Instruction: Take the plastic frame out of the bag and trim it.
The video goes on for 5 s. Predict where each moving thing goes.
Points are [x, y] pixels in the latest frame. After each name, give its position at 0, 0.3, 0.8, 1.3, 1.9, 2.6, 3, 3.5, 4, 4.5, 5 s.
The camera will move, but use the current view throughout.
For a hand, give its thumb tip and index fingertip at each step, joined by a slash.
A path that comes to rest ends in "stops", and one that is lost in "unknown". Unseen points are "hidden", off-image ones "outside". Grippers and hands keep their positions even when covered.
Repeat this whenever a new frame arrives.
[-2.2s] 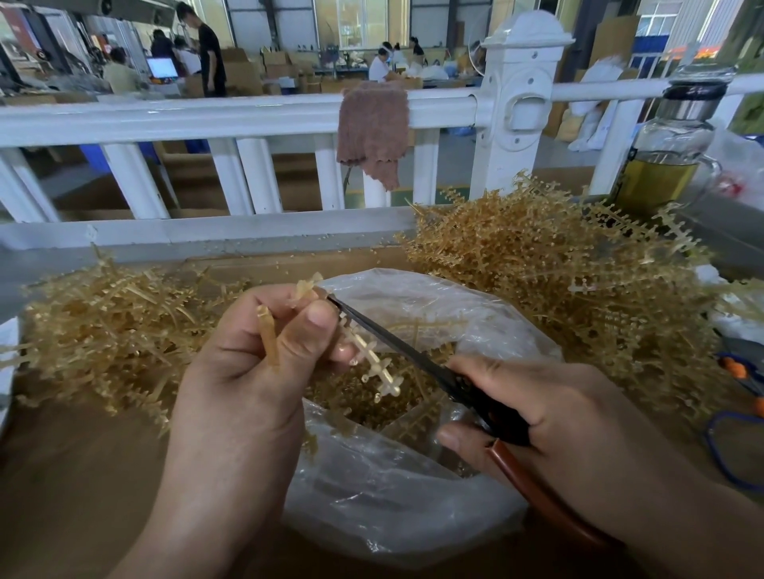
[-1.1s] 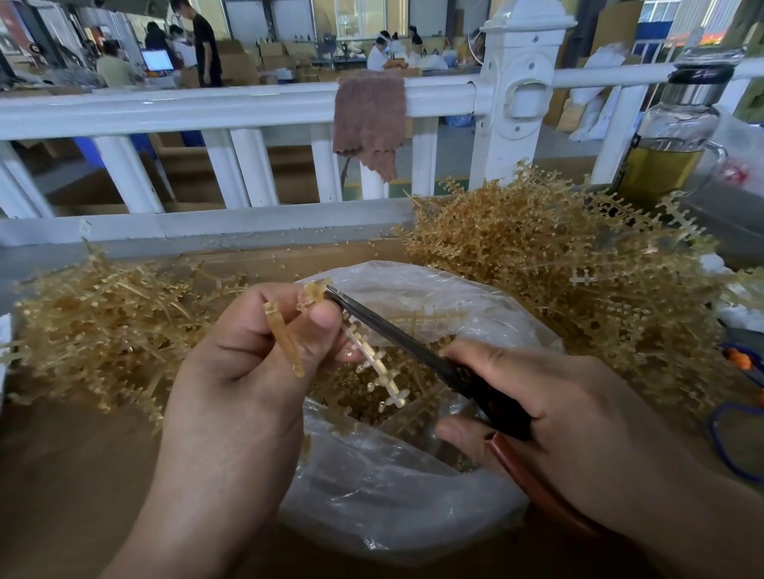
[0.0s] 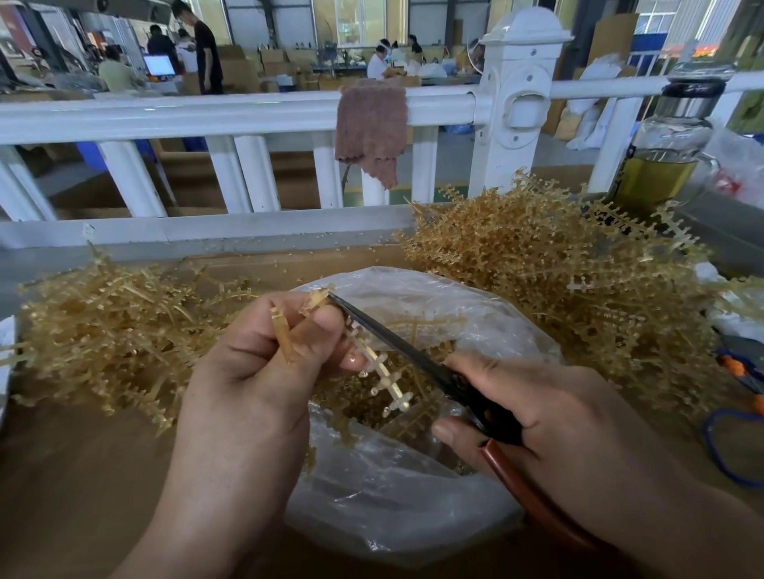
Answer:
amber plastic frame: [346, 334] [338, 339] [325, 352] [334, 358] [337, 360] [335, 361] [334, 361] [337, 365] [327, 365] [336, 365] [349, 374]
left hand: [330, 321]/[343, 325] [311, 306]/[318, 308] [305, 307]/[313, 326] [314, 310]/[323, 321] [319, 307]/[329, 319] [317, 316]/[330, 325] [315, 312]/[335, 329] [315, 310]/[328, 320] [324, 307]/[327, 315] [329, 319]/[333, 305] [345, 324]/[347, 315]
right hand: [440, 423]/[436, 354] [438, 434]/[437, 369] [434, 445]/[432, 373] [434, 444]/[434, 385] [435, 433]/[435, 383] [435, 427]/[429, 371] [437, 429]/[422, 376] [430, 439]/[426, 373] [439, 439]/[440, 385] [440, 436]/[438, 384] [436, 424]/[430, 370]

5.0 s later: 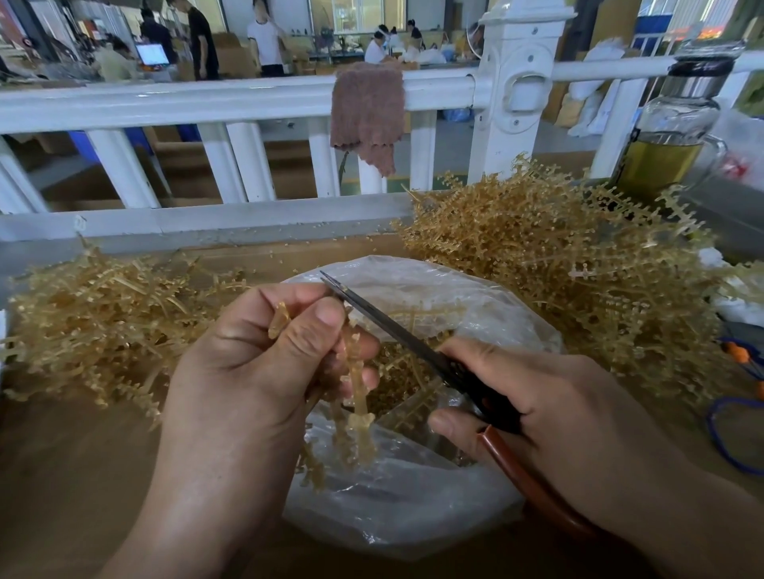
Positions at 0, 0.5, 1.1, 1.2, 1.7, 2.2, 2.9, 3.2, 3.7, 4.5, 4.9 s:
red-handled scissors: [474, 388] [477, 391] [466, 395] [477, 384] [462, 339] [477, 262] [480, 297] [490, 358] [491, 385] [491, 392] [491, 392]
amber plastic frame: [343, 367] [345, 367] [340, 363] [342, 365] [378, 371] [390, 348] [327, 302] [276, 294] [275, 291] [294, 302] [289, 299]
left hand: [339, 314]/[341, 305] [336, 309]/[340, 308] [333, 312]/[338, 310] [336, 313]/[343, 311] [409, 359]/[372, 308] [400, 393]/[400, 337] [366, 350]/[349, 320] [324, 325]/[312, 323] [315, 314]/[301, 314] [326, 325]/[311, 312] [343, 322]/[314, 310]
right hand: [434, 417]/[428, 361] [439, 421]/[436, 349] [430, 424]/[418, 361] [433, 418]/[420, 357] [397, 373]/[386, 312] [436, 305]/[418, 280] [431, 311]/[422, 272] [456, 407]/[436, 344] [465, 446]/[458, 357] [464, 455]/[461, 389] [464, 450]/[451, 374]

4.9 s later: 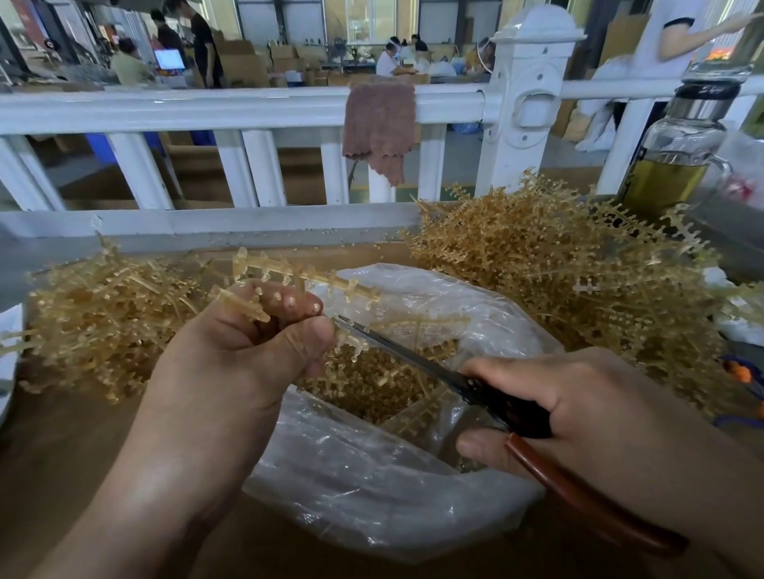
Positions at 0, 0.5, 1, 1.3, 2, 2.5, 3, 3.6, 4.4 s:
amber plastic frame: [302, 303] [301, 302] [302, 302] [302, 302] [313, 306] [312, 308] [322, 313] [331, 311] [340, 310]
left hand: [353, 327]/[325, 315] [327, 325]/[322, 322] [327, 322]/[319, 312] [327, 322]/[320, 315] [338, 330]/[321, 315] [336, 329]/[320, 319] [326, 332]/[334, 341] [329, 336]/[330, 316] [336, 337]/[332, 320]

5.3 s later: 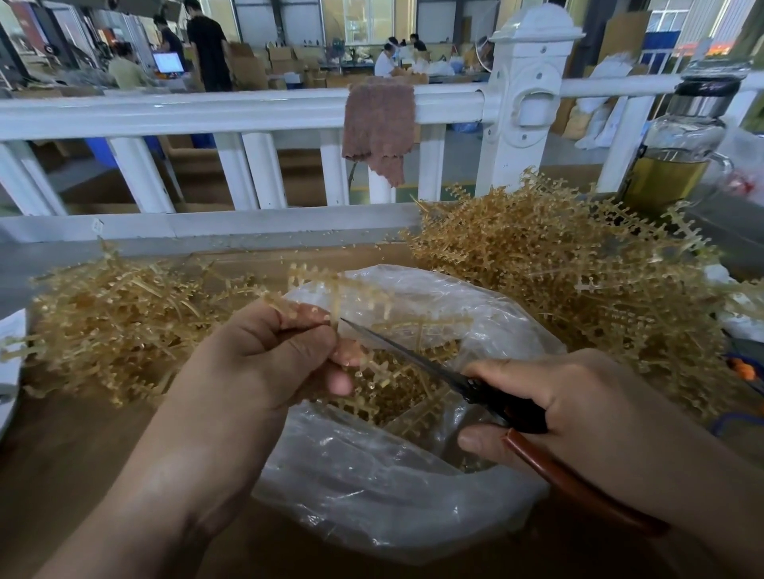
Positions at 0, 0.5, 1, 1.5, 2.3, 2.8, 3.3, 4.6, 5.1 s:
amber plastic frame: [334, 316] [348, 315] [360, 313] [373, 315] [365, 315] [365, 314] [365, 320] [356, 330] [366, 328]
left hand: [338, 329]/[339, 334] [338, 339]/[325, 331] [333, 331]/[331, 334] [338, 315]/[345, 321] [328, 322]/[330, 333] [330, 326]/[337, 333] [324, 299]/[339, 339] [322, 309]/[335, 319] [333, 317]/[347, 329]
right hand: [465, 444]/[459, 397] [463, 455]/[459, 380] [466, 447]/[458, 366] [461, 452]/[449, 387] [475, 445]/[454, 371] [473, 441]/[451, 366] [460, 449]/[447, 374] [469, 462]/[445, 358] [462, 453]/[450, 368]

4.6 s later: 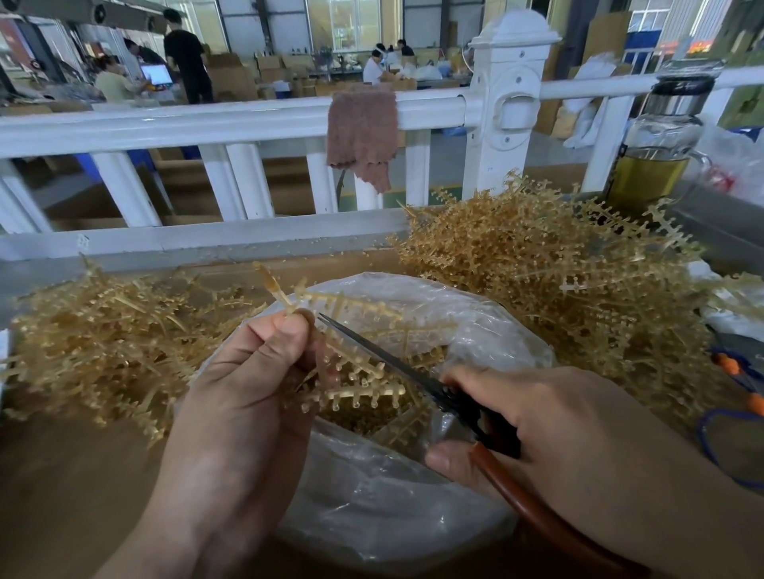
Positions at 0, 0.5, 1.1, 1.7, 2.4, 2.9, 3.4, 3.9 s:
amber plastic frame: [337, 341] [345, 340] [345, 341] [350, 340] [363, 338] [346, 337] [368, 340] [371, 342]
left hand: [302, 322]/[314, 331] [313, 330]/[324, 343] [314, 330]/[329, 332] [319, 320]/[324, 342] [310, 327]/[329, 348] [299, 325]/[313, 337] [321, 327]/[330, 353] [317, 327]/[332, 359]
right hand: [443, 473]/[426, 366] [437, 464]/[432, 376] [432, 450]/[429, 386] [433, 459]/[425, 383] [430, 456]/[427, 389] [440, 456]/[422, 380] [437, 449]/[424, 376] [439, 440]/[434, 388]

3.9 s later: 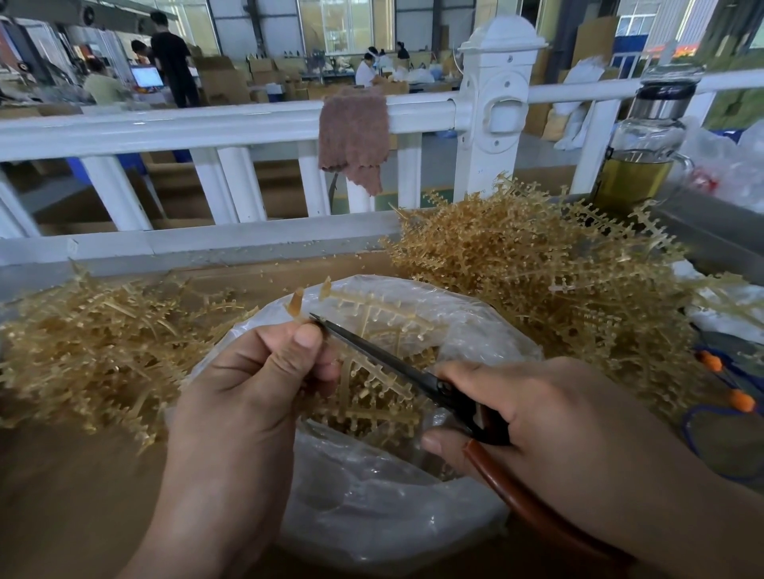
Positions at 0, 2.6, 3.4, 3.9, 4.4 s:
red-handled scissors: [460, 404] hidden [513, 330] [443, 409] [450, 419]
amber plastic frame: [362, 344] hidden [409, 321] [302, 300] [225, 292]

